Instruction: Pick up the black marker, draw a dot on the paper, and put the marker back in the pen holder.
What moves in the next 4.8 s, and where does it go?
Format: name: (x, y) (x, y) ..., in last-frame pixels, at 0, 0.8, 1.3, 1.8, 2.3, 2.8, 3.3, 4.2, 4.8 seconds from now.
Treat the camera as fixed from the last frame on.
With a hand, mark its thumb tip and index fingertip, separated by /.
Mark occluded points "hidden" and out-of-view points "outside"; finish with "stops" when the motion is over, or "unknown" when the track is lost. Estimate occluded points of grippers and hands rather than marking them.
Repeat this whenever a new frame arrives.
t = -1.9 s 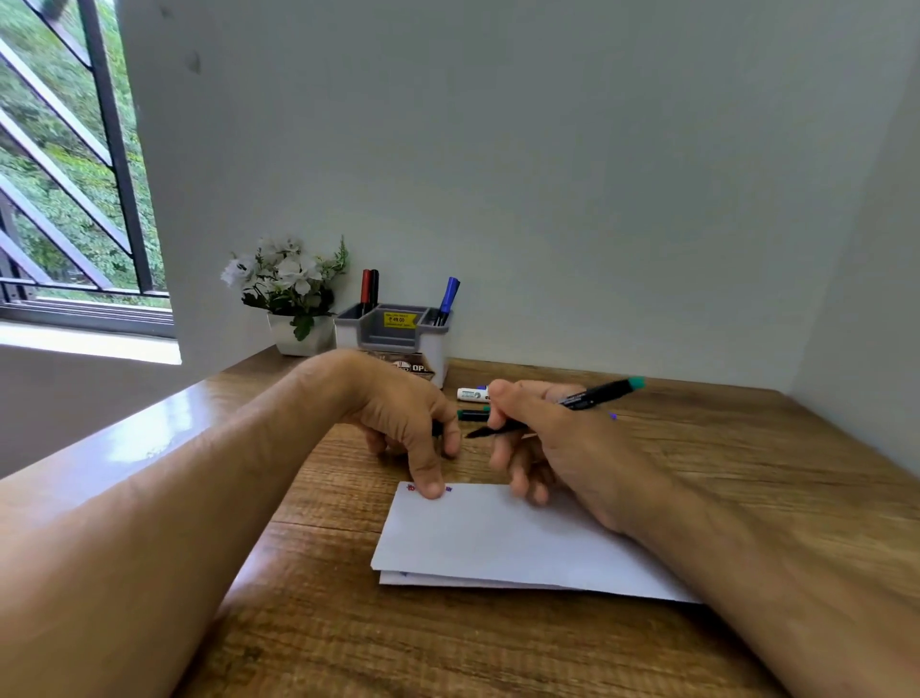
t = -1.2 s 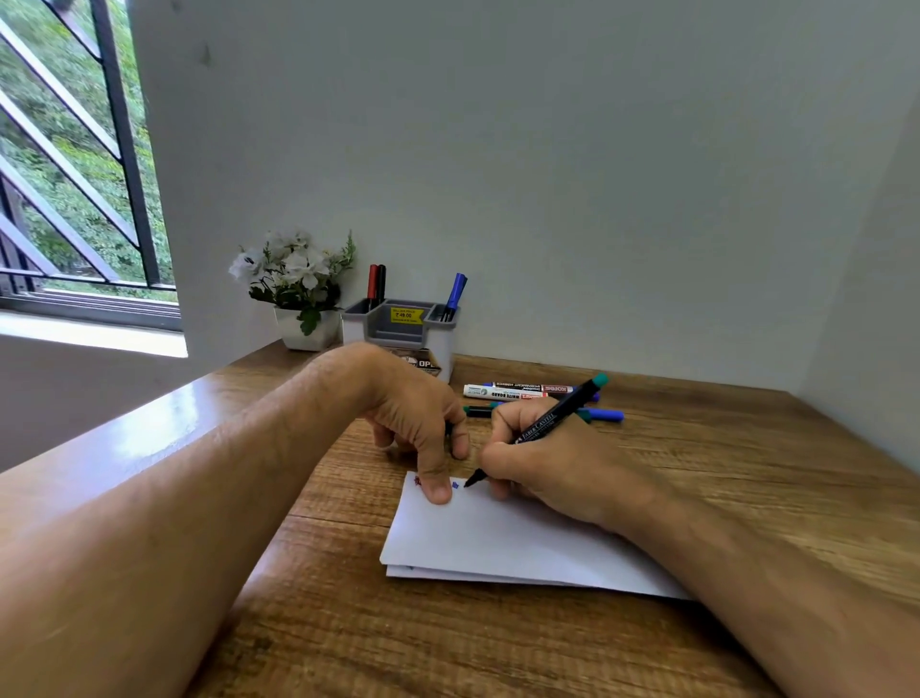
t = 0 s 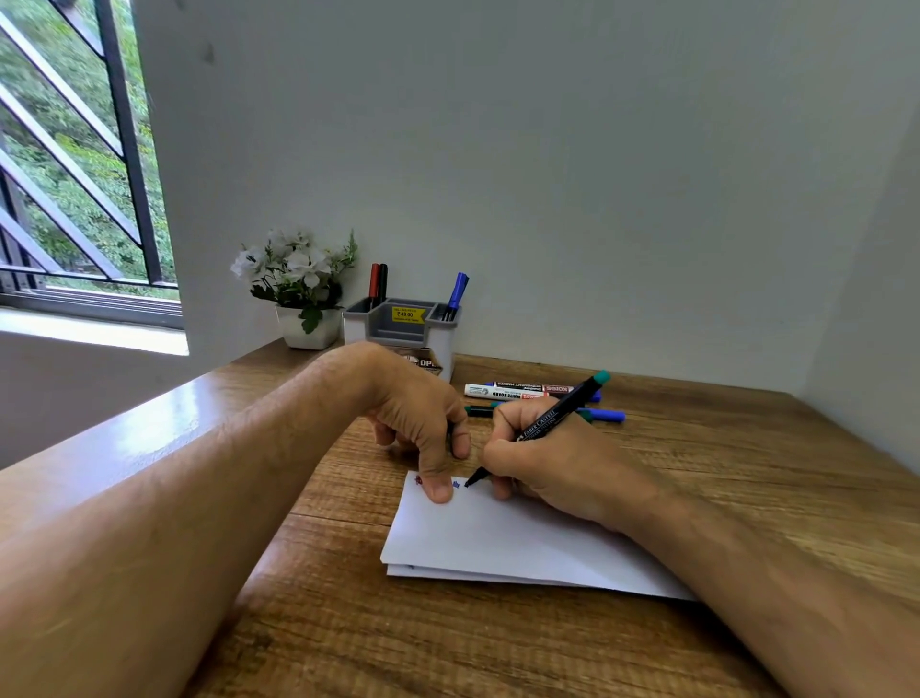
black marker: (540, 427) (544, 425) (542, 427) (572, 405) (591, 380) (579, 379) (569, 372) (512, 377) (511, 366)
black marker cap: (450, 432) (450, 432) (450, 432) (461, 395) (471, 359) (487, 359) (505, 367) (485, 365) (488, 351)
left hand: (440, 492)/(459, 460) (442, 490)/(460, 458) (439, 493)/(458, 460) (462, 416)/(473, 423) (468, 348)/(483, 338) (476, 345)/(493, 344) (491, 366)/(517, 358) (474, 365)/(482, 354) (483, 341)/(491, 341)
right hand: (478, 458)/(489, 469) (474, 453)/(494, 466) (477, 455)/(495, 471) (496, 424)/(508, 434) (538, 375)/(524, 373) (541, 362)/(521, 362) (527, 367)/(528, 367) (528, 375)/(525, 387) (531, 362)/(524, 379)

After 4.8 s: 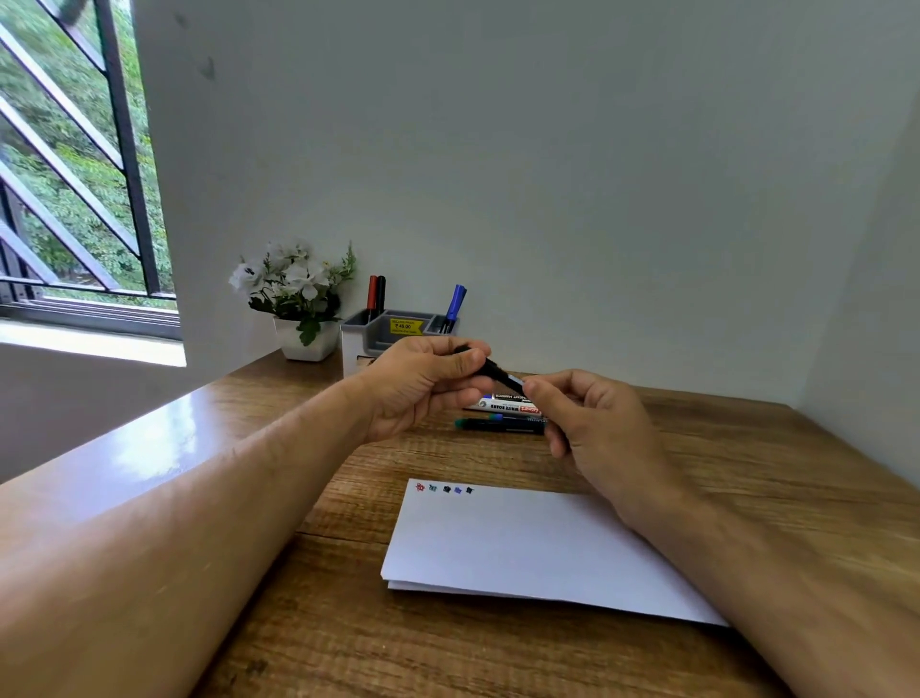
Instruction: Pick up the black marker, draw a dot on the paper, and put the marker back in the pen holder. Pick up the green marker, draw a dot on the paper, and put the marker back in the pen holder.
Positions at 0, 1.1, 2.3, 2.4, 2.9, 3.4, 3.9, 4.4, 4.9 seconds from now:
black marker: (509, 381) (360, 275) (368, 301) stops
green marker: (502, 426) (502, 426) (502, 426) (502, 426) (502, 426) (548, 382) (603, 380) (595, 390) (581, 384)
black marker cap: (486, 366) (348, 248) (367, 293) stops
green marker cap: hidden hidden hidden hidden hidden (573, 370) (625, 327) (563, 324) (534, 320)
left hand: (481, 355)/(489, 355) (354, 258)/(349, 218) (431, 289)/(435, 278) (466, 304)/(472, 295) (489, 423)/(497, 405) (488, 402)/(497, 400) (565, 410)/(558, 412) (531, 305)/(554, 309) (516, 302)/(544, 301)
right hand: (529, 376)/(522, 393) (516, 389)/(517, 414) (525, 401)/(540, 425) (541, 406)/(553, 424) (571, 423)/(566, 422) (562, 402)/(568, 417) (598, 345)/(573, 362) (564, 356)/(528, 359) (547, 332)/(541, 403)

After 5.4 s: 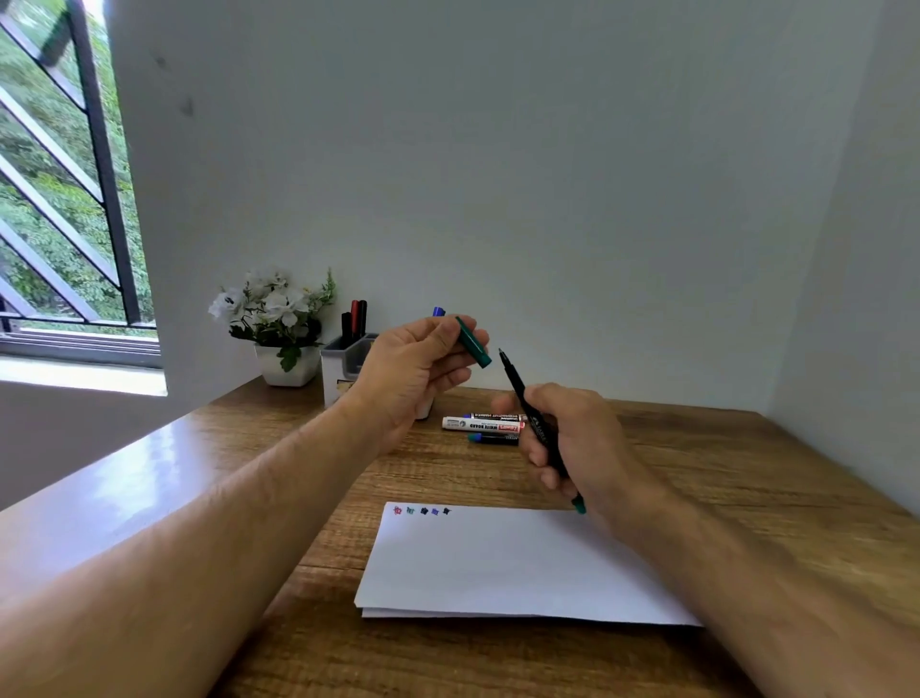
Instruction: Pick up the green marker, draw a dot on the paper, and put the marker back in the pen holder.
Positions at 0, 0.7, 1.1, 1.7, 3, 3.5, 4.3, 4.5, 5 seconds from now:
green marker: (540, 429) (498, 428) (524, 456) (498, 471) (482, 481) (479, 479) (477, 484) (479, 483) (493, 468)
green marker cap: (473, 344) hidden hidden (432, 460) stops
left hand: (453, 318)/(472, 322) (444, 415)/(439, 446) (453, 489)/(453, 484) (424, 526)/(449, 492) (426, 528)/(452, 494) (426, 529)/(452, 495) (427, 529)/(451, 494) (427, 530)/(453, 495) (438, 491)/(456, 487)
right hand: (528, 388)/(490, 414) (467, 440)/(473, 426) (480, 458)/(470, 458) (465, 484)/(477, 483) (465, 496)/(471, 505) (465, 497)/(474, 506) (464, 495)/(476, 507) (466, 498)/(475, 508) (465, 465)/(496, 472)

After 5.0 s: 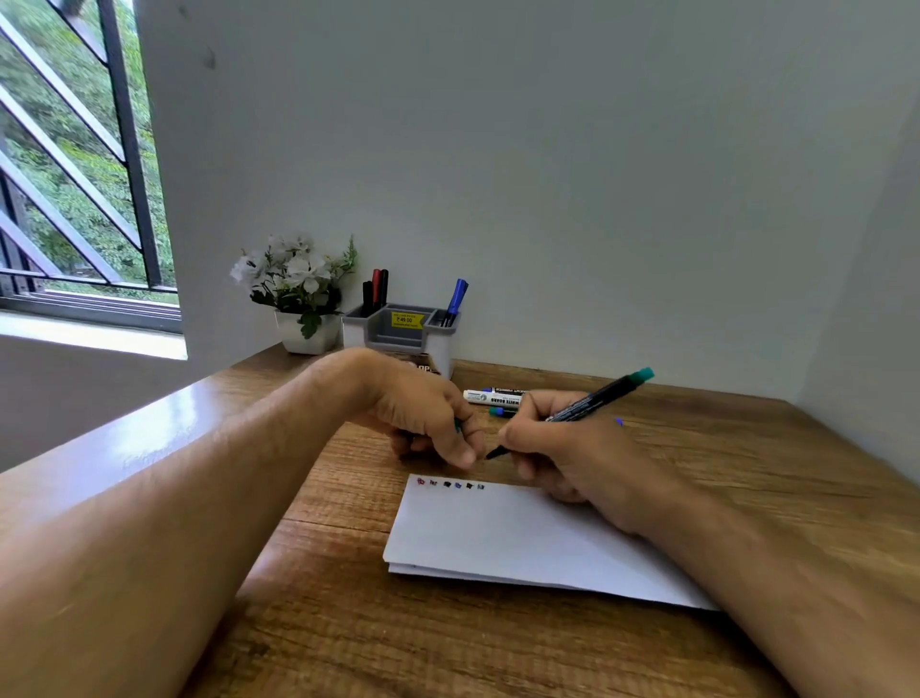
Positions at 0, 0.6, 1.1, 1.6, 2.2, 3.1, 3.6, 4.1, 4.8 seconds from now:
green marker: (571, 412) (594, 376) (583, 369) (557, 361) (537, 361) (539, 370) (510, 349) (459, 273) (445, 288)
green marker cap: (459, 426) (450, 358) (481, 344) (490, 347) (496, 346) (501, 360) (476, 333) (426, 245) (444, 274)
left hand: (460, 460)/(477, 458) (460, 337)/(483, 326) (468, 326)/(478, 322) (477, 336)/(489, 340) (473, 345)/(488, 332) (479, 359)/(495, 346) (462, 323)/(473, 313) (455, 267)/(439, 255) (453, 293)/(441, 271)
right hand: (491, 434)/(524, 442) (562, 366)/(554, 366) (553, 355)/(560, 367) (542, 366)/(531, 345) (553, 361)/(541, 373) (552, 368)/(539, 378) (544, 376)/(546, 369) (552, 358)/(550, 372) (545, 360)/(540, 395)

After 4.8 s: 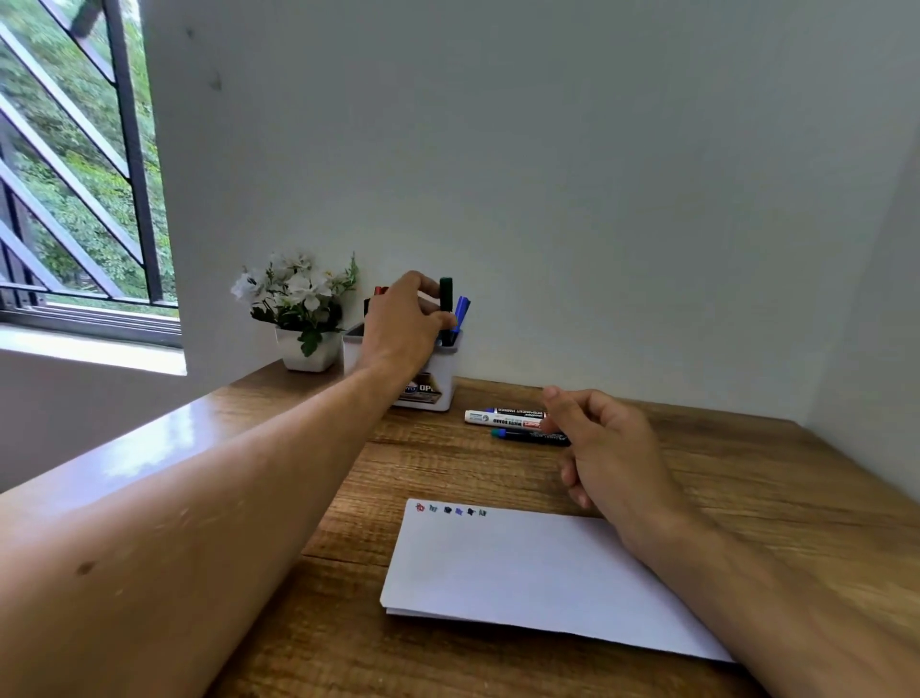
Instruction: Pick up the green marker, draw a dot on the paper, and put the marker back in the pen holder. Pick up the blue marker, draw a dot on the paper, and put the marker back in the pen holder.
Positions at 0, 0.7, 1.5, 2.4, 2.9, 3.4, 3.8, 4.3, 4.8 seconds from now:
blue marker: (532, 436) (532, 436) (532, 436) (557, 415) (598, 448) (583, 420) (590, 400) (590, 417) (560, 420)
green marker cap: (446, 294) (461, 305) stops
blue marker cap: hidden hidden (600, 444) (569, 399) (548, 368) (535, 359) (538, 338) (485, 333) (470, 395)
left hand: (455, 312)/(443, 290) (464, 322)/(458, 326) (490, 401)/(506, 400) (484, 387)/(501, 390) (535, 355)/(555, 371) (520, 343)/(546, 341) (517, 326)/(543, 324) (464, 314)/(491, 319) (455, 448)/(452, 464)
right hand: (549, 382)/(544, 418) (544, 385)/(539, 419) (615, 456)/(589, 426) (587, 419)/(579, 417) (555, 407)/(549, 402) (559, 385)/(523, 403) (561, 347)/(535, 397) (563, 376)/(521, 391) (549, 443)/(504, 402)

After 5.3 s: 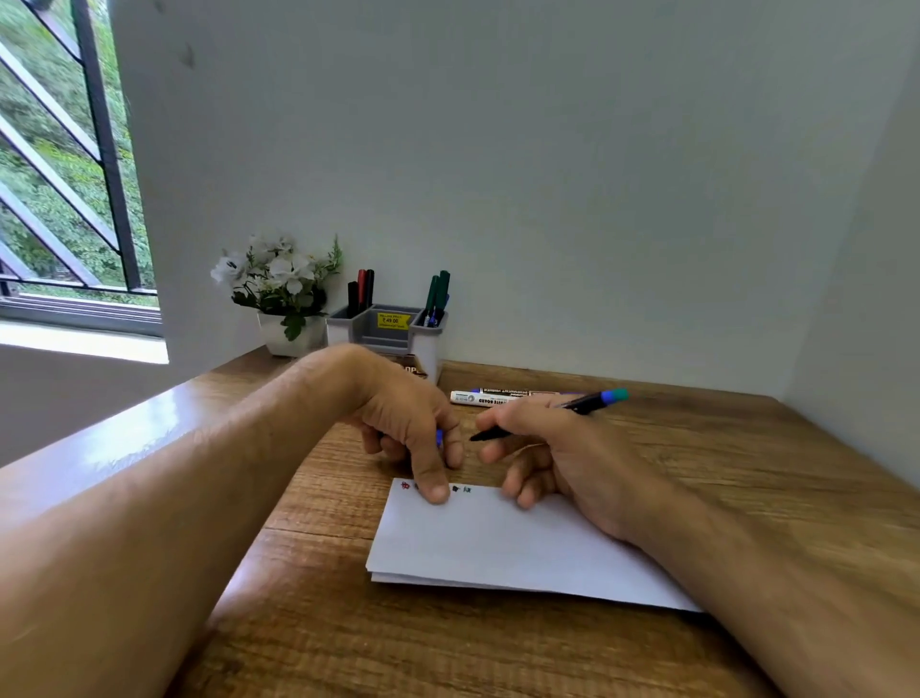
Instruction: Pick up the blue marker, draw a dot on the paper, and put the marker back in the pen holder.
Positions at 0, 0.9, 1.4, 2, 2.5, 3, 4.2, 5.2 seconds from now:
blue marker: (551, 414) (546, 426) (546, 424) (545, 427) (547, 422) (543, 424) (594, 378) (569, 358)
blue marker cap: (440, 438) (451, 443) (451, 443) (451, 444) (452, 444) (452, 445) (443, 368) (469, 334)
left hand: (434, 494)/(447, 468) (434, 502)/(457, 472) (432, 500)/(455, 471) (431, 503)/(454, 474) (432, 502)/(455, 473) (433, 502)/(454, 472) (458, 359)/(485, 359) (458, 320)/(463, 318)
right hand: (493, 407)/(477, 424) (483, 473)/(502, 479) (482, 474)/(500, 476) (484, 471)/(501, 474) (486, 469)/(502, 468) (482, 472)/(498, 472) (531, 364)/(525, 375) (563, 345)/(566, 365)

